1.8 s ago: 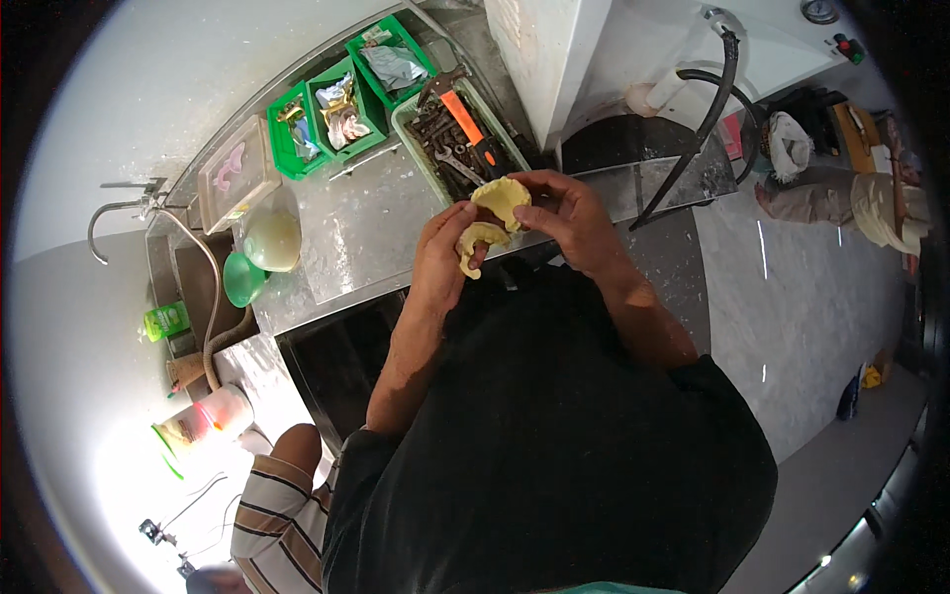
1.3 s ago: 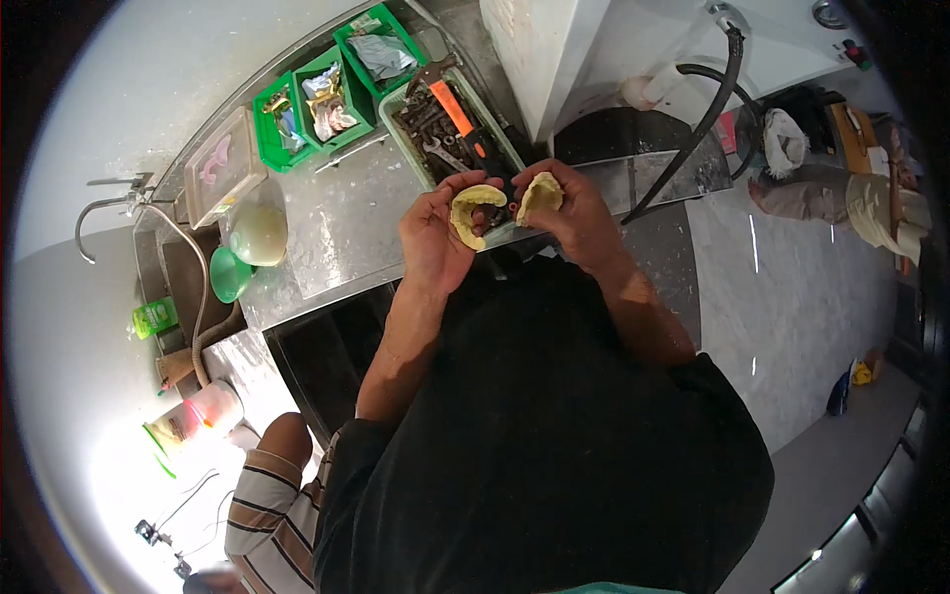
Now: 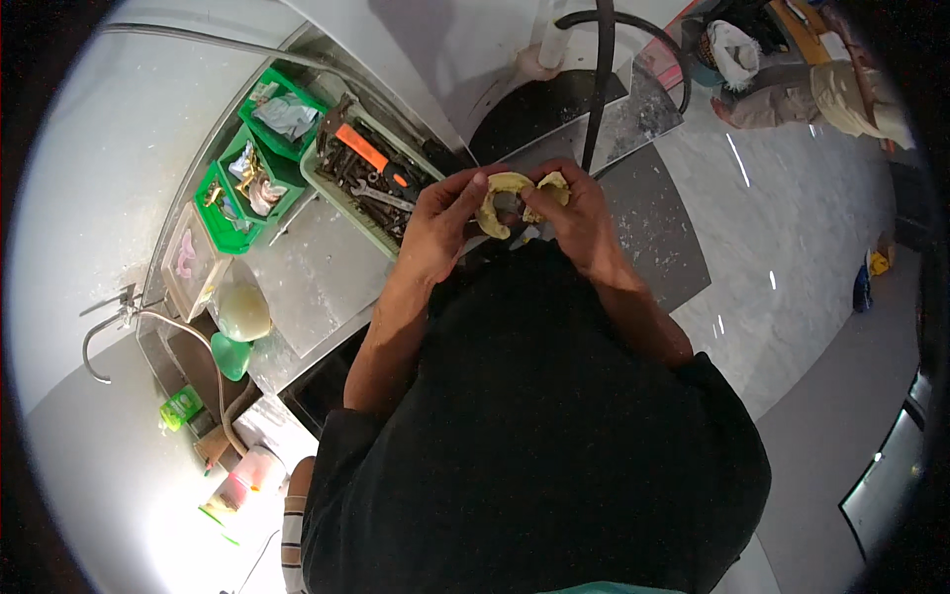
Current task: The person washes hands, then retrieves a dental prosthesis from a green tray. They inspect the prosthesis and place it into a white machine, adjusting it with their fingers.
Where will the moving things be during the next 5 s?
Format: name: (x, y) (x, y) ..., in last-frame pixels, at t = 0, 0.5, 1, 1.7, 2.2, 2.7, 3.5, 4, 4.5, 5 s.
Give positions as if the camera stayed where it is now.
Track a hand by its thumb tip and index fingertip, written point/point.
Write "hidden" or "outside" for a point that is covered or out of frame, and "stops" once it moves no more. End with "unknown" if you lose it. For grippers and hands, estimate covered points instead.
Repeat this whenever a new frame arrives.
yellow horseshoe-shaped lower dental cast: (494, 198) (496, 199) (497, 210) (488, 210) (441, 190) (453, 205) (434, 210) (434, 211) (419, 213) (413, 211)
yellow upper dental cast: (551, 190) (550, 199) (543, 202) (527, 195) (491, 183) (477, 194) (455, 202) (456, 204) (437, 207) (432, 205)
left hand: (478, 175)/(505, 170) (486, 204)/(505, 178) (503, 233)/(502, 192) (495, 233)/(489, 183) (445, 220)/(431, 177) (469, 231)/(447, 188) (445, 238)/(422, 191) (446, 236)/(421, 193) (435, 241)/(402, 199) (423, 237)/(395, 204)
right hand: (526, 192)/(528, 183) (523, 198)/(528, 192) (519, 209)/(515, 187) (511, 205)/(502, 186) (481, 211)/(478, 150) (465, 217)/(466, 168) (453, 231)/(447, 176) (456, 231)/(444, 180) (450, 249)/(420, 181) (440, 243)/(418, 180)

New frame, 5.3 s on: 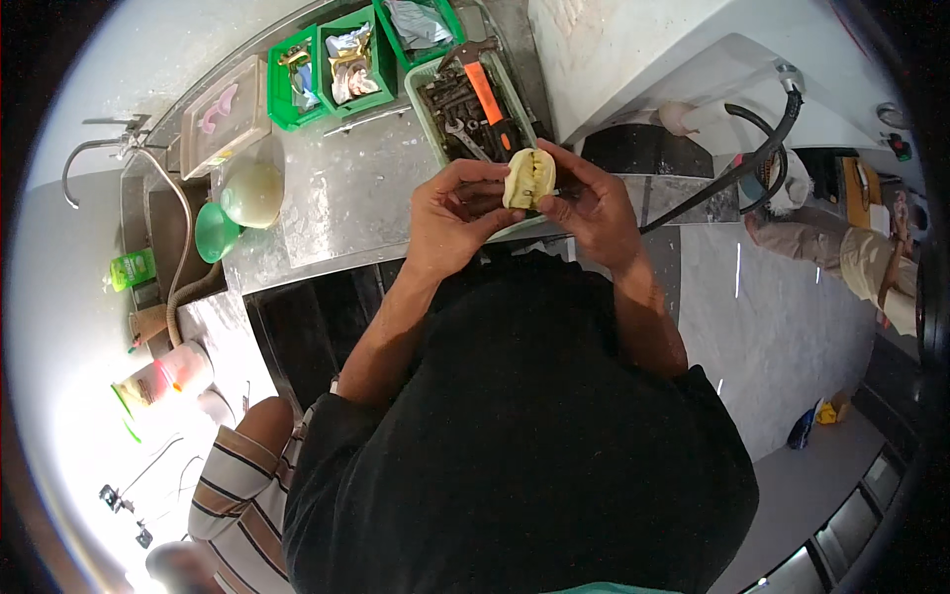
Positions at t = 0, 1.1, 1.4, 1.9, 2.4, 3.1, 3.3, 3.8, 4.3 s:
yellow horseshoe-shaped lower dental cast: (518, 178) (505, 179) (503, 178) (503, 184) (490, 188) (495, 179) stops
yellow upper dental cast: (543, 177) (530, 182) (530, 181) (529, 185) (514, 188) (519, 181) (518, 181) (519, 180) (515, 173)
left hand: (514, 210)/(507, 169) (506, 212)/(495, 172) (502, 212)/(488, 176) (505, 206)/(492, 174) (491, 198)/(479, 176) (496, 196)/(486, 172) (482, 189)/(484, 167) (486, 191)/(486, 167) (496, 199)/(488, 164)
right hand: (537, 210)/(537, 146) (524, 222)/(524, 148) (520, 222)/(525, 145) (527, 210)/(521, 157) (514, 194)/(508, 172) (518, 193)/(513, 160) (518, 189)/(511, 160) (520, 181)/(516, 166) (513, 177)/(513, 164)

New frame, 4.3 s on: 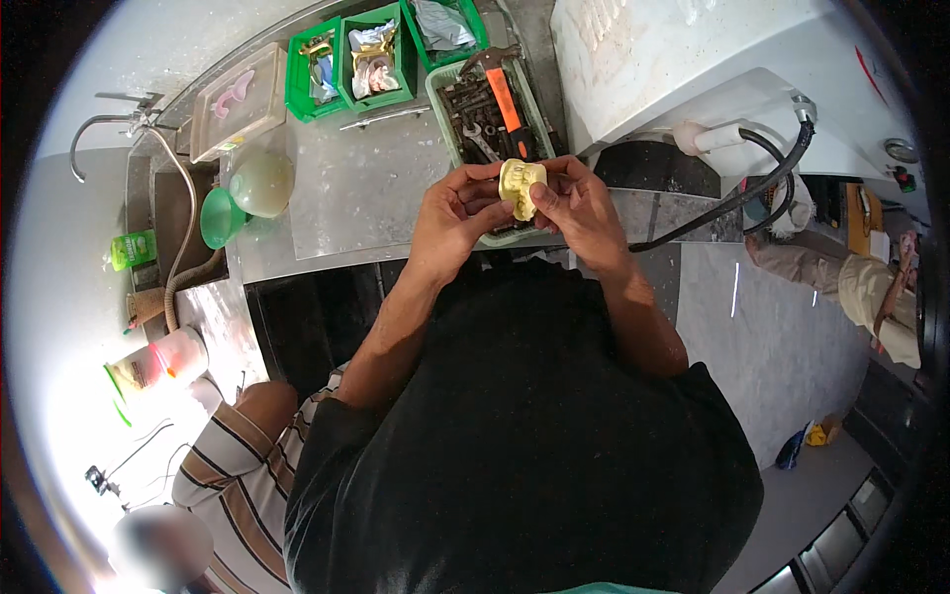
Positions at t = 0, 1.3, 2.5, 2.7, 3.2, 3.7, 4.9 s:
yellow horseshoe-shaped lower dental cast: (511, 184) (510, 184) (502, 180) (502, 181) (495, 192) (488, 208) (478, 207)
yellow upper dental cast: (531, 181) (531, 182) (523, 181) (524, 181) (511, 181) (483, 192) (474, 190)
left hand: (512, 205)/(505, 170) (504, 204)/(503, 169) (495, 193)/(496, 170) (496, 196)/(496, 172) (506, 220)/(492, 169) (498, 227)/(487, 170) (481, 225)/(468, 174)
right hand: (530, 184)/(530, 172) (524, 194)/(526, 171) (518, 198)/(518, 160) (519, 200)/(518, 161) (507, 194)/(516, 181) (501, 221)/(512, 188) (487, 225)/(483, 174)

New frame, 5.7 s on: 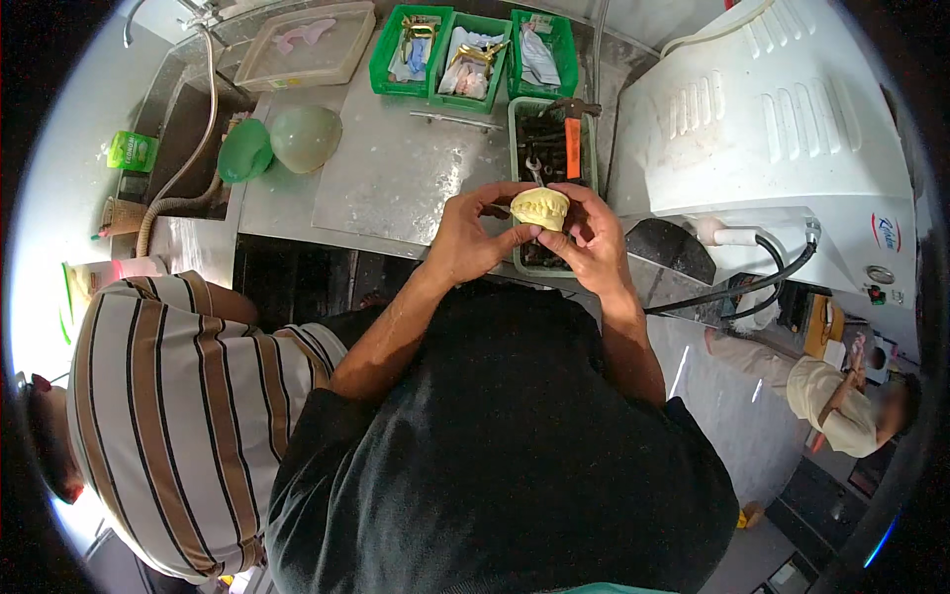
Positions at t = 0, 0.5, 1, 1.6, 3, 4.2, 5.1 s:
yellow horseshoe-shaped lower dental cast: (539, 217) (547, 215) (543, 216) (526, 222) (546, 216) (563, 247) (576, 256)
yellow upper dental cast: (542, 200) (550, 197) (547, 200) (529, 206) (553, 202) (572, 235) (586, 244)
left hand: (536, 230)/(530, 188) (542, 229)/(540, 184) (538, 230)/(537, 188) (524, 241)/(516, 204) (445, 224)/(417, 191) (458, 221)/(427, 179) (466, 239)/(445, 196)
right hand: (540, 235)/(550, 188) (545, 232)/(559, 187) (542, 233)/(553, 190) (531, 240)/(534, 193) (538, 226)/(564, 197) (556, 264)/(584, 229) (567, 270)/(598, 239)

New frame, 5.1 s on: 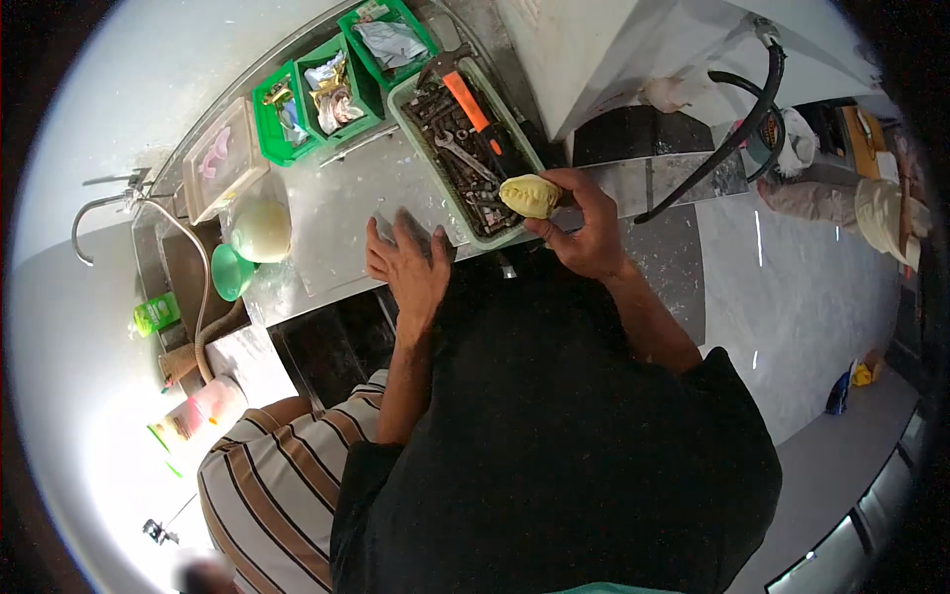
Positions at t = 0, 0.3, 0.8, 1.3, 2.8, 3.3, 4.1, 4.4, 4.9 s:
yellow horseshoe-shaped lower dental cast: (527, 205) (523, 206) (505, 212) (426, 261) (286, 444) (284, 446) (309, 475) (316, 457) (315, 457)
yellow upper dental cast: (531, 187) (526, 188) (510, 193) (425, 241) (291, 436) (287, 434) (308, 463) (298, 435) (301, 415)
left hand: (439, 236)/(397, 211) (441, 235)/(397, 211) (450, 241)/(403, 207) (440, 257)/(427, 220) (283, 447)/(287, 433) (283, 449)/(287, 435) (304, 467)/(309, 460) (314, 454)/(309, 447) (318, 453)/(308, 449)
right hand: (527, 224)/(541, 175) (525, 220)/(538, 173) (508, 228)/(517, 179) (446, 269)/(432, 200) (150, 174)/(146, 161) (137, 170)/(135, 161) (318, 468)/(298, 463) (304, 445)/(299, 432) (302, 418)/(301, 414)

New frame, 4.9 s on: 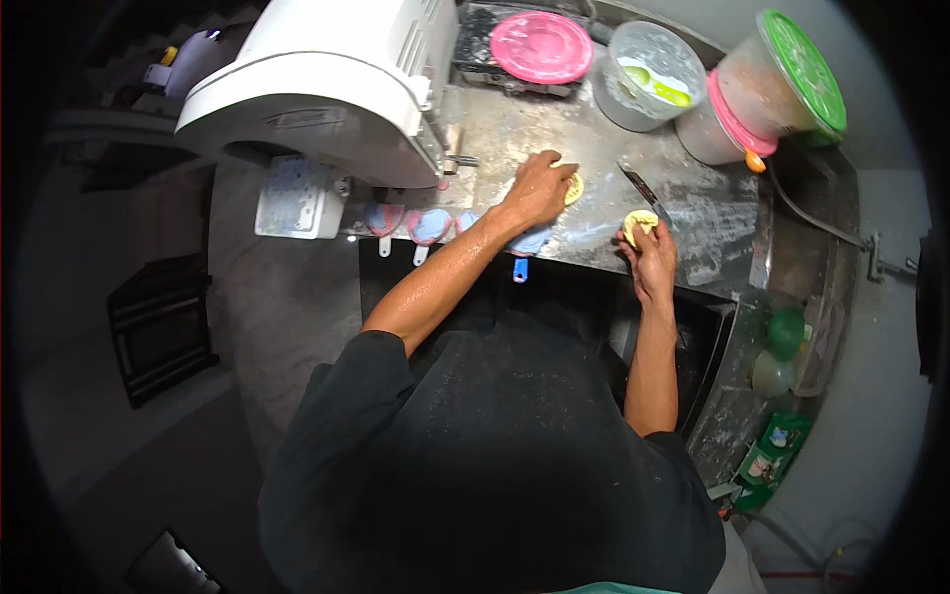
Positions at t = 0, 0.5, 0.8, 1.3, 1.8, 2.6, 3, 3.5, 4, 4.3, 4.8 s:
yellow upper dental cast: (640, 226) (600, 246) (349, 229) (327, 196) (321, 176) (305, 157) (292, 168) (296, 171) (292, 160) (285, 156) (285, 151)
left hand: (572, 189)/(579, 170) (296, 227)/(309, 225) (293, 111)/(305, 104) (316, 80)/(328, 74) (286, 107)/(297, 103) (281, 166)/(279, 173) (269, 208)/(270, 201) (292, 205)/(286, 176) (285, 189)/(277, 171) (274, 181)/(267, 169) (272, 171)/(264, 161)
right hand: (639, 228)/(638, 219) (578, 247)/(598, 235) (340, 248)/(344, 208) (334, 227)/(321, 208) (330, 209)/(315, 191) (315, 183)/(303, 170) (289, 184)/(305, 176) (289, 196)/(295, 186) (281, 180)/(288, 175) (272, 170)/(280, 169) (274, 160)/(279, 163)

